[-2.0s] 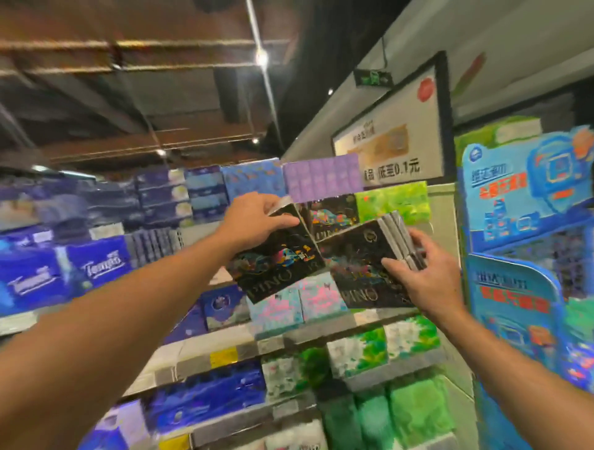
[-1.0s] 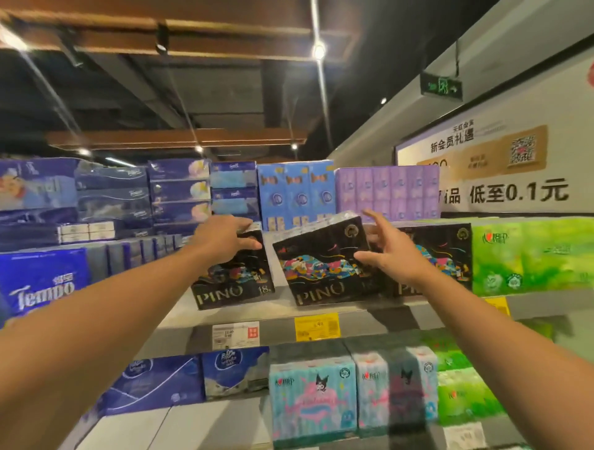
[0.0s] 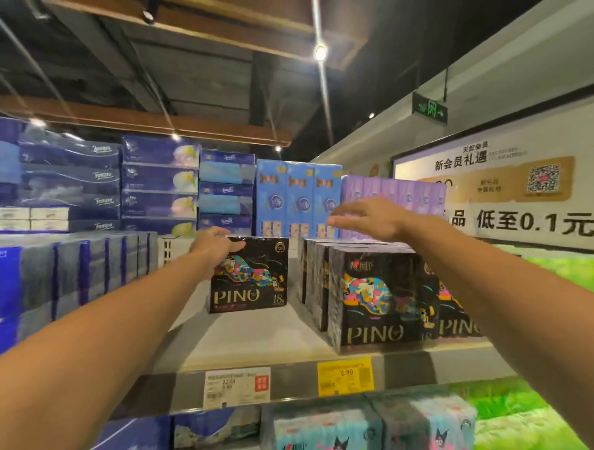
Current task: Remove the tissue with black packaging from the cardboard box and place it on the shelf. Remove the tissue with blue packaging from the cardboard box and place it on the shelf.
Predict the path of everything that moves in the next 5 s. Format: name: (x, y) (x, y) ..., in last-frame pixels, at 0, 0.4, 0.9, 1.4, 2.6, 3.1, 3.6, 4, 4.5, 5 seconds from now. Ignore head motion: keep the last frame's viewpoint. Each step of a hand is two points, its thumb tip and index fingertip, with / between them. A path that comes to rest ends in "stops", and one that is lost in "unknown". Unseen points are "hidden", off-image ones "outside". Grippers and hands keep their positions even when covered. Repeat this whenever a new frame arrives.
black PINO tissue pack: (249, 275) (263, 264) (293, 262) (299, 264) hidden hidden hidden hidden hidden hidden
left hand: (246, 241)/(233, 234) (260, 237)/(251, 231) (285, 212)/(304, 235) (295, 216)/(304, 228) unknown
right hand: (328, 217)/(333, 217) (326, 225)/(325, 237) (329, 221)/(324, 232) (328, 222)/(320, 234) unknown

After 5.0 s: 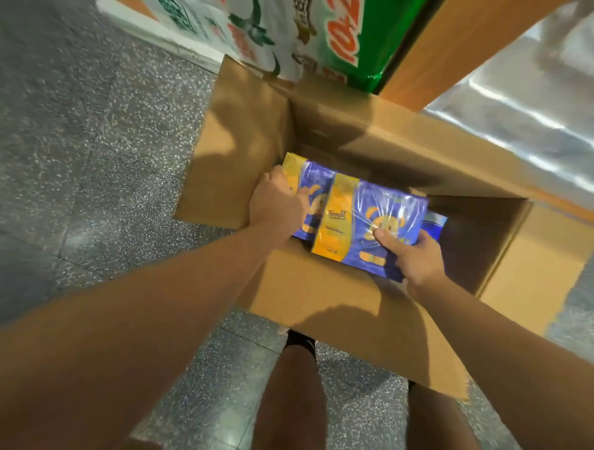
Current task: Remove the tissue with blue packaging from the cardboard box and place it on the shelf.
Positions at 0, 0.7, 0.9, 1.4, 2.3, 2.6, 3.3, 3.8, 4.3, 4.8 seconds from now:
blue and yellow bear tissue pack: (369, 225) (373, 227) (368, 225) (449, 245) hidden hidden hidden hidden hidden hidden
blue and yellow bear tissue pack: (311, 195) (321, 205) (323, 210) (312, 248) hidden hidden hidden hidden hidden hidden
left hand: (308, 188)/(291, 181) (324, 175)/(312, 187) (347, 177)/(336, 191) (435, 149)/(335, 161) unknown
right hand: (373, 227)/(386, 233) (378, 233)/(382, 225) (378, 237)/(373, 230) (486, 274)/(457, 222) unknown

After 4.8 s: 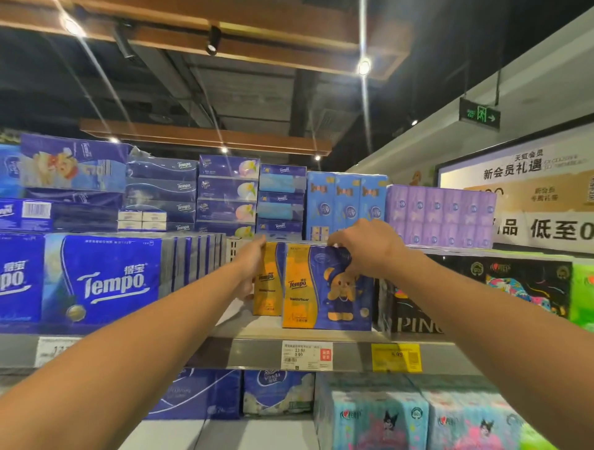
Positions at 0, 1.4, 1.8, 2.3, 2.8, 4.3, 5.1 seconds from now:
left hand: (271, 238)/(280, 259) (292, 248)/(286, 245) outside/(435, 438) unknown
right hand: (337, 269)/(329, 238) (346, 279)/(354, 245) outside unknown

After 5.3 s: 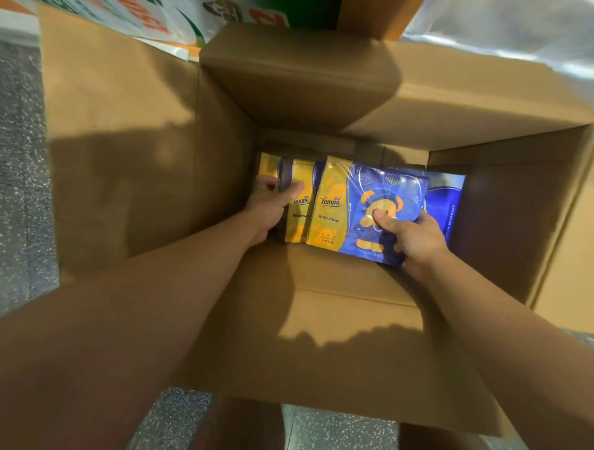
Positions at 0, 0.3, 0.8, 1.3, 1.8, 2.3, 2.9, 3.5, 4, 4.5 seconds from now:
blue and yellow bear tissue pack: (368, 211) (391, 220) hidden hidden hidden hidden hidden hidden hidden hidden
left hand: (306, 181)/(284, 181) (319, 177)/(302, 189) unknown
right hand: (374, 213)/(384, 210) (404, 223)/(411, 222) unknown

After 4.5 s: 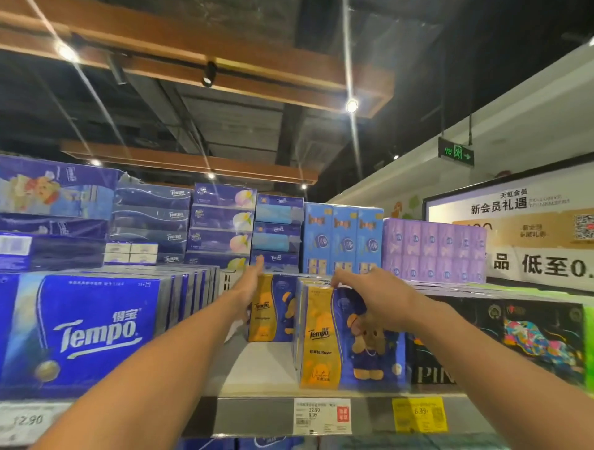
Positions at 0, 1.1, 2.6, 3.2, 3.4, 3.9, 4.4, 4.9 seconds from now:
left hand: (263, 261)/(274, 278) (295, 259)/(328, 282) unknown

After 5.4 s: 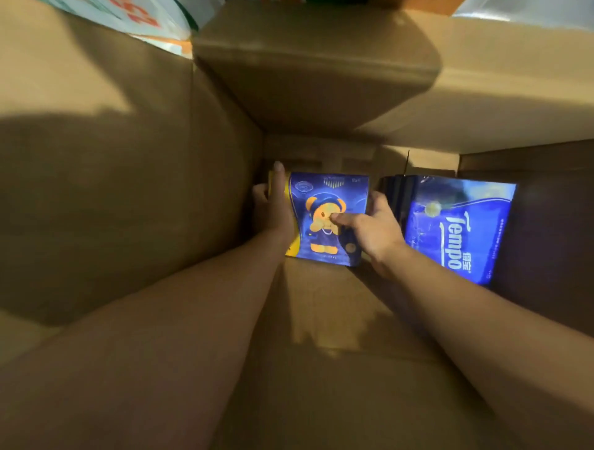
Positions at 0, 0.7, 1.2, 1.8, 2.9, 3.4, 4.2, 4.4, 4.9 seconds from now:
blue and yellow bear tissue pack: (321, 218) (419, 221) (421, 222) (447, 243) hidden hidden hidden hidden hidden
left hand: (279, 163)/(281, 187) (312, 207)/(297, 207) (328, 213)/(310, 211) (335, 209)/(305, 196) unknown
right hand: (326, 215)/(349, 198) (433, 222)/(452, 210) (430, 223)/(456, 209) (454, 238)/(494, 231) unknown

